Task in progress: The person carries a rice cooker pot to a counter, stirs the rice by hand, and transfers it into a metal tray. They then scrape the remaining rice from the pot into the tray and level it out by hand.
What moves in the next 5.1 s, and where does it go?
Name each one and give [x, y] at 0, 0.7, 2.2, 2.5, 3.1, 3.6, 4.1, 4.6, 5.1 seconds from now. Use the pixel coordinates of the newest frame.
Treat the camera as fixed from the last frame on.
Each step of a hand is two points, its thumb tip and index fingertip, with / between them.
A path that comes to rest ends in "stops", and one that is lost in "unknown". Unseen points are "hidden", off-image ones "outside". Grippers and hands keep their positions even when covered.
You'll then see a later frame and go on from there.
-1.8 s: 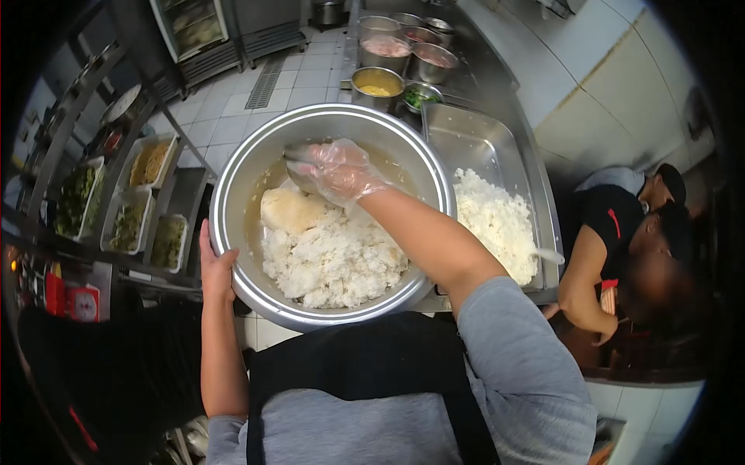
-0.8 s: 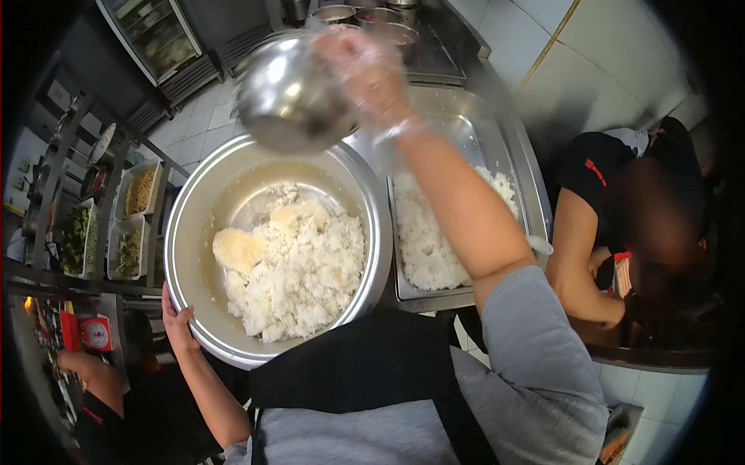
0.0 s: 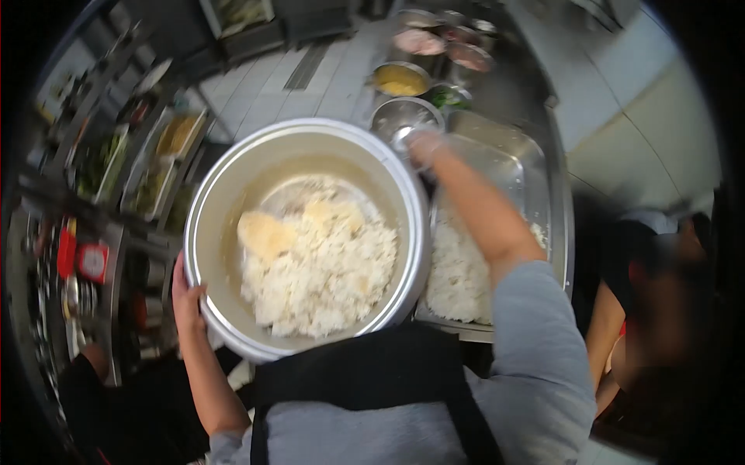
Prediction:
large silver rice cooker pot: [307, 238] [283, 247] [291, 257] [280, 259] [259, 269] [276, 263] [289, 258] [305, 256] [308, 253]
batch of cooked white rice: [319, 267] [291, 281] [290, 290] [285, 289] [293, 276] [305, 269] [298, 277] [309, 285] [313, 278]
left hand: [204, 289]/[188, 251] [204, 285]/[186, 253] [201, 274]/[190, 254] [203, 276]/[191, 254] [205, 286]/[192, 257] [205, 289]/[192, 259] [206, 286]/[193, 260] [205, 284]/[196, 258] [211, 290]/[196, 257]
right hand: [415, 156]/[413, 148] [231, 285]/[230, 270] [276, 292]/[279, 270] [287, 318]/[267, 297] [289, 251]/[296, 228] [240, 261]/[238, 236] [301, 240]/[310, 225] [317, 211]/[332, 195] [336, 205]/[350, 194]

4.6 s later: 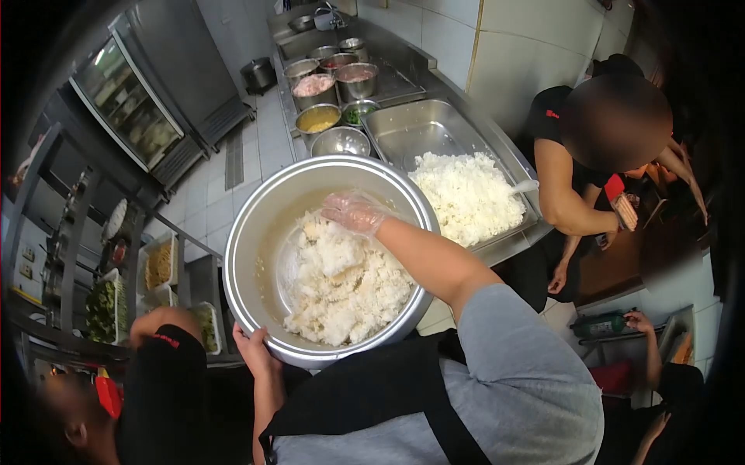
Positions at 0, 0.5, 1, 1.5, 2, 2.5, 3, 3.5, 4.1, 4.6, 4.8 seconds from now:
large silver rice cooker pot: [331, 260] [332, 257] [333, 258] [333, 259] [333, 258] [332, 259] [337, 262] [333, 263] [316, 269] [300, 271] [300, 275]
batch of cooked white rice: [347, 281] [347, 278] [348, 277] [349, 279] [345, 277] [352, 273] [354, 270] [341, 281] [338, 281] stops
right hand: [322, 217]/[324, 206] [332, 210]/[337, 202] [336, 214]/[338, 209] [340, 211]/[340, 207] [345, 212]/[347, 212] [354, 167]/[354, 166] [427, 214]/[472, 158] [354, 270]/[331, 240] [314, 255]/[318, 248] [284, 291]/[275, 260] [284, 272]/[276, 251]

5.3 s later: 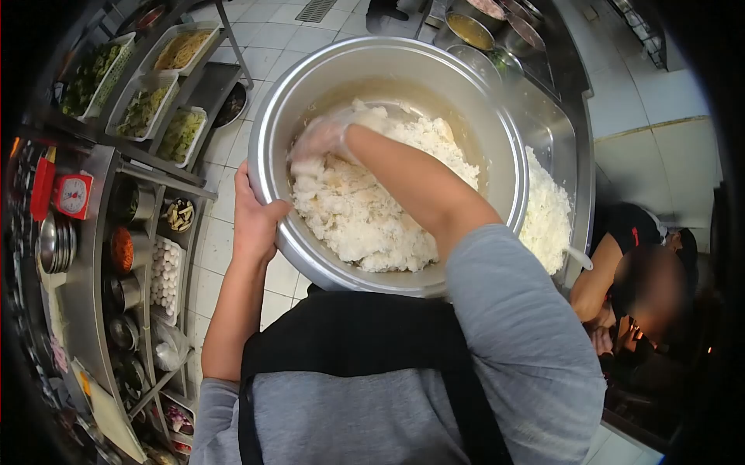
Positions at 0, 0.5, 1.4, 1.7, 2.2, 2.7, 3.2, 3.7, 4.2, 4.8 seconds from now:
large silver rice cooker pot: [388, 167] [387, 179] [405, 168] [404, 169] [396, 167] [388, 173] [388, 173] [395, 172] [411, 172] [399, 176]
batch of cooked white rice: [380, 193] [388, 202] [388, 192] [391, 198] [381, 204] [383, 202] [374, 204] [407, 187] [415, 198] [402, 195]
left hand: [287, 206]/[263, 159] [283, 204]/[259, 160] [286, 202]/[263, 145] [286, 201]/[261, 147] [284, 200]/[259, 149] [283, 200]/[258, 147] [283, 202]/[258, 147] [284, 202]/[260, 149] [284, 204]/[264, 146] [288, 196]/[266, 143]
right hand: [300, 157]/[300, 158] [393, 214]/[388, 197] [427, 110]/[433, 112] [382, 160]/[383, 159] [317, 172]/[317, 167] [359, 230]/[340, 197] [337, 122]/[344, 123] [354, 236]/[355, 229] [428, 185]/[421, 180] [412, 207]/[414, 201]

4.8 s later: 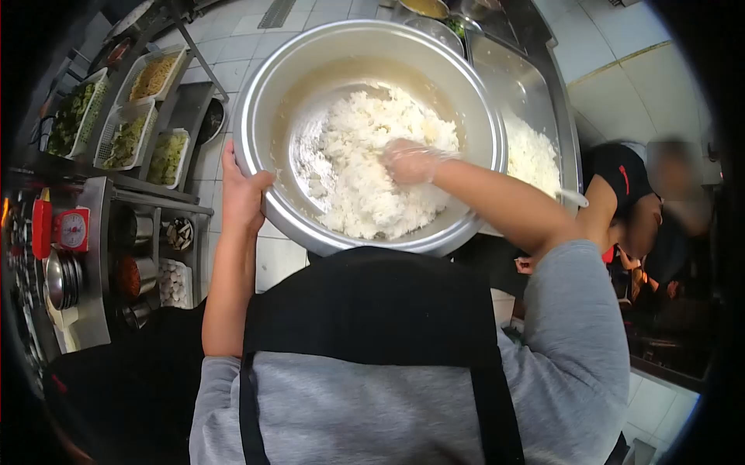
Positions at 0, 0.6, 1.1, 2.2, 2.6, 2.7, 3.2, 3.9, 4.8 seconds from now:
batch of cooked white rice: [382, 163] [374, 159] [373, 152] [372, 150] [367, 155] [363, 156] stops
right hand: [393, 172]/[394, 167] [359, 148]/[360, 146] [365, 159]/[362, 159] [329, 157]/[326, 151] [386, 112]/[388, 110] [364, 122]/[365, 123] [381, 126]/[390, 130] [348, 137]/[331, 117] [380, 172]/[381, 168]

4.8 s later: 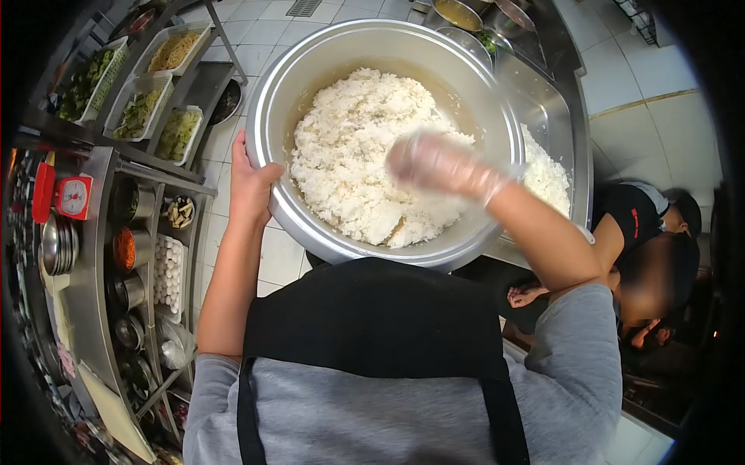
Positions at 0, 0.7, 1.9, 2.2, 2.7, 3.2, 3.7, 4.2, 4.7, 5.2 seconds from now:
large silver rice cooker pot: [384, 145] [380, 146] [380, 148] [381, 149] [383, 149] [390, 151] [389, 150] [392, 142] [400, 136] [401, 149]
batch of cooked white rice: [377, 158] [378, 159] [377, 161] [379, 162] [379, 160] [383, 163] [379, 162] [380, 165] [378, 168] [414, 176]
right hand: [395, 183]/[396, 179] [393, 83]/[400, 81] [326, 120]/[342, 134] [329, 139]/[326, 134] [327, 147]/[335, 157] [380, 151]/[377, 151] [395, 146]/[392, 148] [349, 162]/[342, 146] [324, 107]/[326, 100] [455, 194]/[437, 168]

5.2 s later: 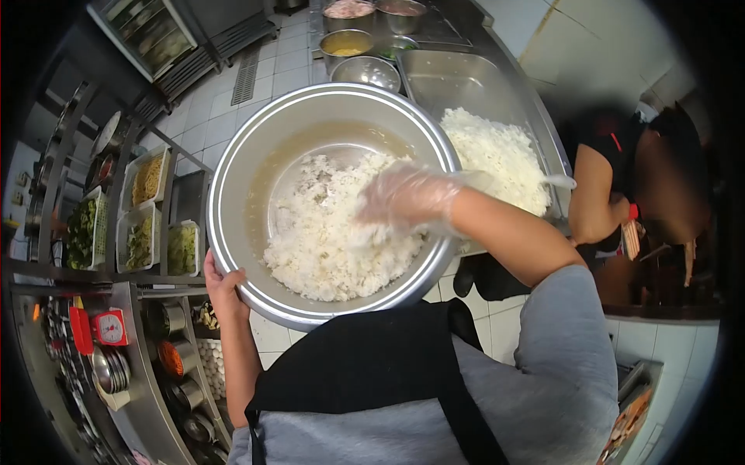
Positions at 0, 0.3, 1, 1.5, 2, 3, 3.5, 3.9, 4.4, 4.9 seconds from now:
large silver rice cooker pot: [333, 207] [336, 207] [339, 214] [327, 44] [323, 24] [397, 14] [369, 30] [391, 46] [387, 56] [410, 46]
batch of cooked white rice: [343, 230] [351, 232] [354, 238] [332, 74] [320, 60] [362, 46] [377, 61] [381, 71] [381, 73] [396, 58]
left hand: [240, 273]/[218, 246] [224, 258]/[216, 246] [223, 232]/[215, 222] [105, 64]/[103, 55] [172, 5]/outside outside outside outside outside outside
right hand: [386, 228]/[362, 212] [392, 231]/[393, 228] [450, 227]/[463, 213] [474, 98]/[463, 95] [464, 70]/[431, 60] [256, 19]/outside [334, 115]/[336, 80] [437, 97]/[439, 65] [422, 98]/[419, 87] [404, 115]/[393, 105]

